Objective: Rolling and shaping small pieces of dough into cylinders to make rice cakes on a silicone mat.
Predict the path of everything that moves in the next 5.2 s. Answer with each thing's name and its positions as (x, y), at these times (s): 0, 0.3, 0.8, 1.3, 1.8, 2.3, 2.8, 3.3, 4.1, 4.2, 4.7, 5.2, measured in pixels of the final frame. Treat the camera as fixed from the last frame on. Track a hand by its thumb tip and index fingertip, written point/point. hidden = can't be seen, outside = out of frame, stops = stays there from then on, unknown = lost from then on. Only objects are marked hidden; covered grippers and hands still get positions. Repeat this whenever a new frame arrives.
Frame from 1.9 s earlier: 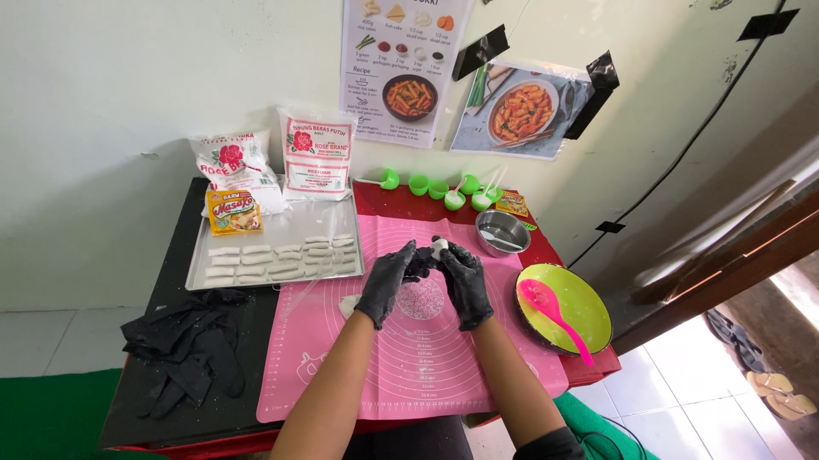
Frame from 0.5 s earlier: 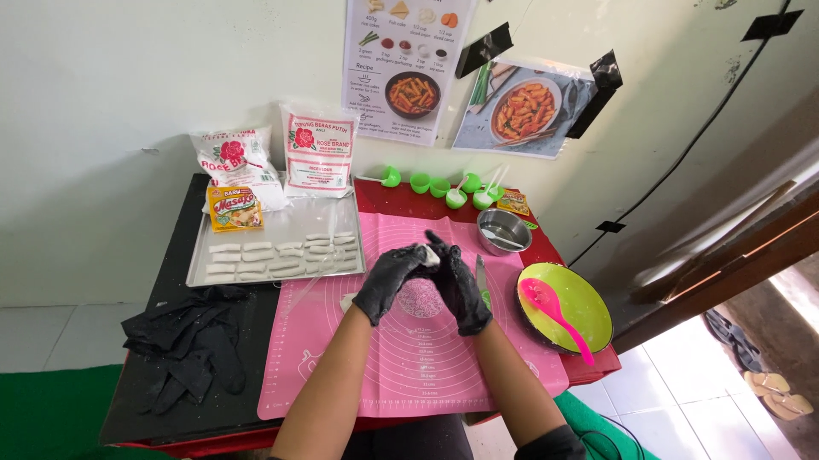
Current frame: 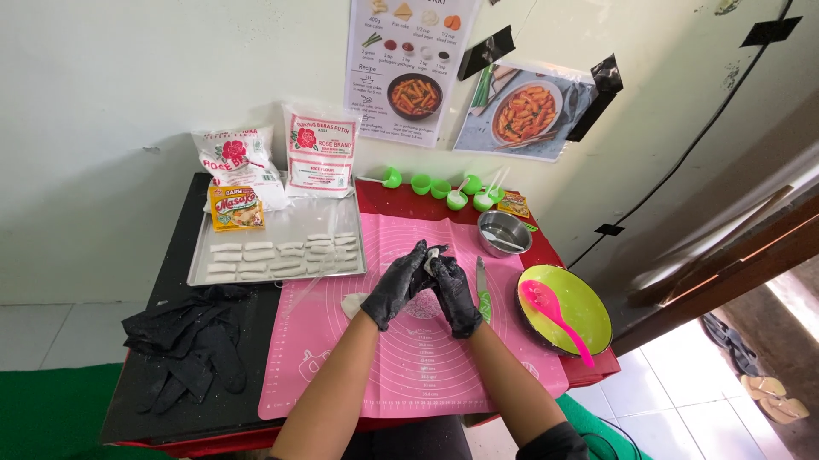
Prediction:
small white dough piece: (431, 259) (433, 262) (430, 264) (432, 266) (436, 268) (430, 259) (434, 259) (418, 257) (411, 257) (409, 256) (405, 254) (402, 255)
left hand: (420, 244)/(432, 250) (429, 248)/(442, 253) (434, 263)/(436, 254) (411, 238)/(444, 244) (409, 237)/(449, 248) (393, 230)/(435, 241) (396, 228)/(444, 239) (420, 245)/(422, 237) (408, 236)/(422, 233) (404, 234)/(419, 233) (395, 233)/(412, 230) (392, 234)/(408, 230)
right hand: (441, 264)/(437, 259) (428, 260)/(424, 258) (437, 261)/(432, 261) (438, 257)/(431, 260) (447, 262)/(442, 268) (435, 256)/(428, 255) (422, 258)/(426, 249) (470, 240)/(423, 251) (503, 229)/(503, 224) (511, 233)/(520, 229) (511, 246)/(526, 235) (521, 238)/(535, 238)

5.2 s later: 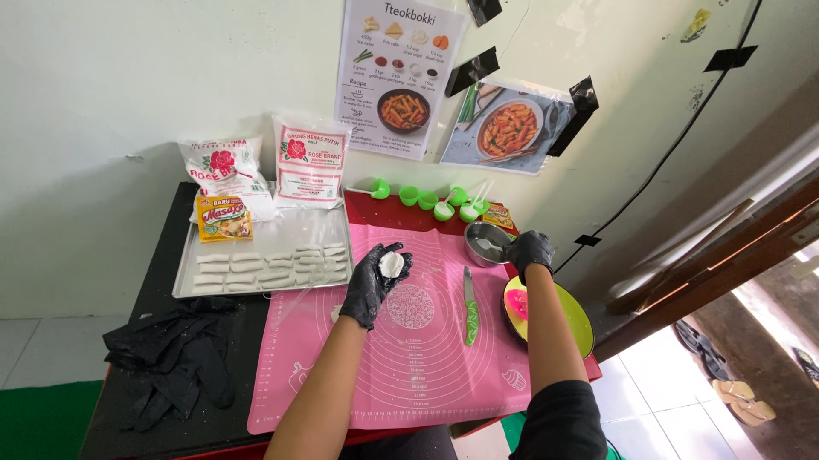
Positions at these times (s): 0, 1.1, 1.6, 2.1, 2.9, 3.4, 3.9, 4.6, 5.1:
small white dough piece: (392, 264) (395, 267) (407, 276) (407, 276) (408, 273) (405, 272) (402, 273) (396, 262) (408, 262)
white plastic spoon: (493, 248) (489, 236) (445, 259) (430, 269) (450, 252) (511, 243) (504, 246) stops
left hand: (382, 243)/(398, 239) (381, 249)/(397, 248) (390, 259)/(411, 258) (393, 258)/(411, 257) (394, 257)/(412, 255) (394, 255)/(412, 251) (390, 255)/(409, 251) (390, 254)/(394, 242) (380, 235)/(398, 240)
right hand: (507, 248)/(520, 247) (499, 236)/(503, 238) (460, 261)/(457, 258) (447, 271)/(448, 272) (461, 253)/(459, 255) (518, 242)/(526, 246) (446, 251)/(442, 244) (411, 263)/(406, 243) (395, 267)/(407, 248)

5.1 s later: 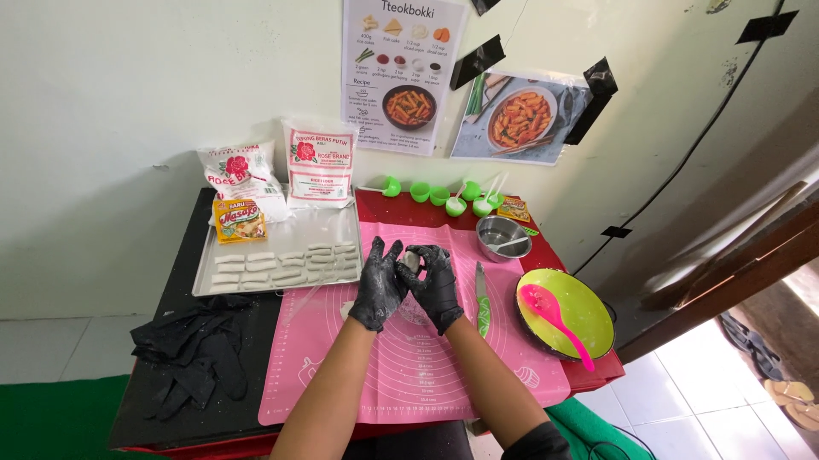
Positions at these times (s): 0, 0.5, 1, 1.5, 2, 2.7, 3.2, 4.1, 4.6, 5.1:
small white dough piece: (411, 261) (404, 262) (410, 260) (414, 258) (409, 257) (426, 254) (417, 264) (407, 257) (414, 254) (420, 261)
left hand: (380, 235)/(401, 240) (368, 231)/(391, 241) (372, 231)/(393, 240) (401, 277)/(401, 271) (409, 267)/(412, 269) (404, 269)/(405, 264) (417, 249)/(412, 254) (412, 250)/(412, 260) (401, 270)/(409, 248) (408, 271)/(415, 249)
right hand: (398, 267)/(409, 247) (398, 263)/(399, 248) (403, 261)/(406, 250) (412, 254)/(412, 237) (400, 264)/(402, 241) (421, 250)/(421, 245) (415, 258)/(414, 232) (405, 261)/(407, 238) (425, 254)/(413, 241) (419, 256)/(403, 265)

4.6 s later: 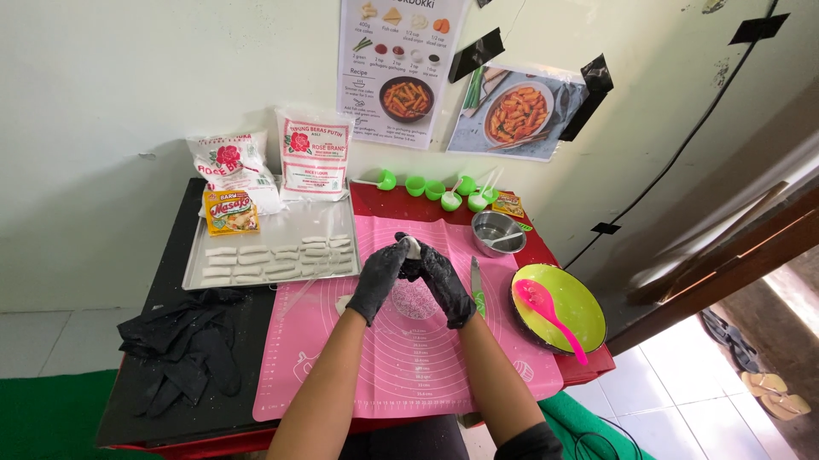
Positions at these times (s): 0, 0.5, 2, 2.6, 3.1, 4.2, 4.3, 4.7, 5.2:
small white dough piece: (411, 248) (416, 255) (423, 256) (424, 246) (409, 255) (423, 260) stops
left hand: (397, 263)/(405, 242) (404, 265)/(411, 243) (412, 267)/(422, 247) (400, 269)/(406, 241) (394, 262)/(400, 241) (404, 250)/(416, 236) (400, 248)/(414, 235) (429, 264)/(427, 250) (431, 251)/(427, 237)
right hand: (424, 248)/(411, 234) (416, 250)/(401, 258) (430, 248)/(414, 257) (417, 252)/(407, 258) (415, 249)/(402, 255) (415, 256)/(411, 260) (417, 253)/(411, 259) stops

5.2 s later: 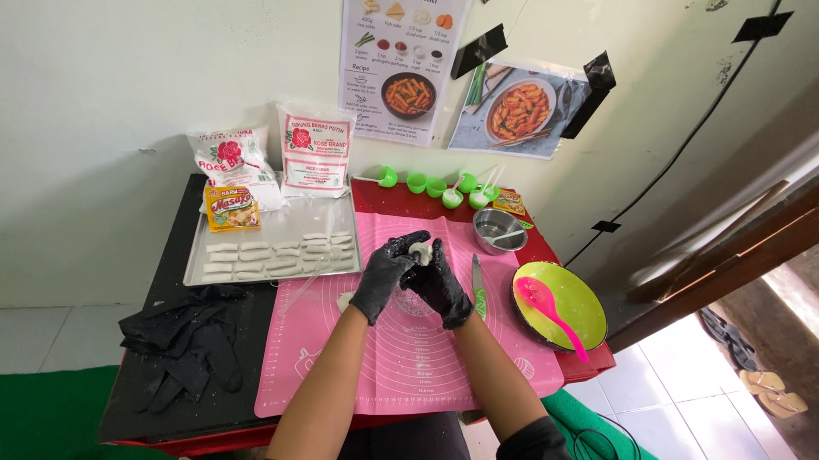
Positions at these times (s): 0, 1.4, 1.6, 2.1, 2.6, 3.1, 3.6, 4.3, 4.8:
small white dough piece: (421, 253) (403, 245) (409, 249) (424, 253) (424, 259) (416, 261) (415, 261) (411, 248) (409, 254)
left hand: (431, 248)/(427, 233) (398, 234)/(403, 227) (404, 247)/(406, 234) (412, 267)/(421, 251) (422, 250)/(422, 253) (426, 249)/(426, 242) (405, 242)/(417, 237) (399, 233)/(410, 226) (417, 256)/(420, 247)
right hand: (434, 240)/(409, 251) (409, 257)/(399, 262) (415, 259)/(410, 263) (414, 249)/(407, 257) (413, 254)/(405, 257) (419, 249)/(404, 262) (401, 260)/(401, 267) (426, 250)/(408, 248) (415, 251)/(403, 250)

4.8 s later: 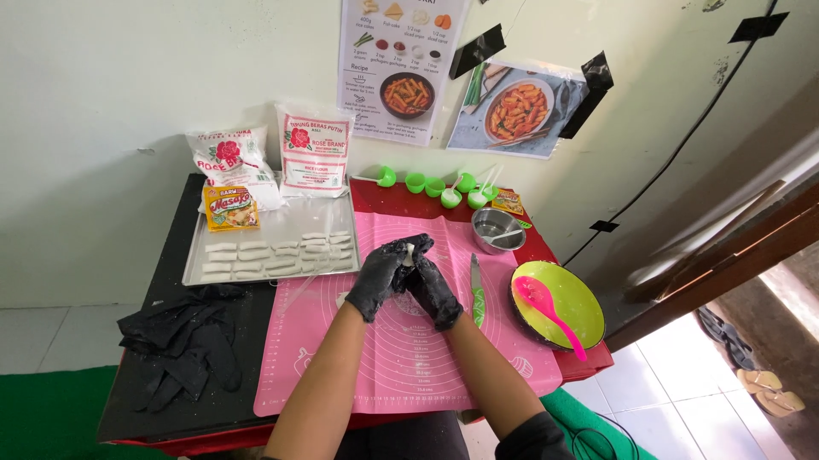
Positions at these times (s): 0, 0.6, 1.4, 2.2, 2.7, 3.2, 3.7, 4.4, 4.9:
small white dough piece: (408, 254) (413, 254) (417, 259) (406, 256) (416, 257) (433, 271) hidden hidden (403, 253)
left hand: (416, 257)/(419, 247) (408, 241)/(417, 234) (394, 231)/(425, 238) (381, 227)/(402, 219) (370, 220)/(400, 214) (343, 224)/(377, 210) (319, 224)/(354, 205) (326, 224)/(356, 207) (348, 225)/(371, 214)
right hand: (414, 251)/(403, 251) (410, 247)/(403, 259) (406, 255)/(404, 253) (416, 247)/(413, 235) (402, 260)/(400, 243) (436, 240)/(434, 260) (435, 248)/(421, 243) (450, 238)/(436, 264) (429, 243)/(417, 228)

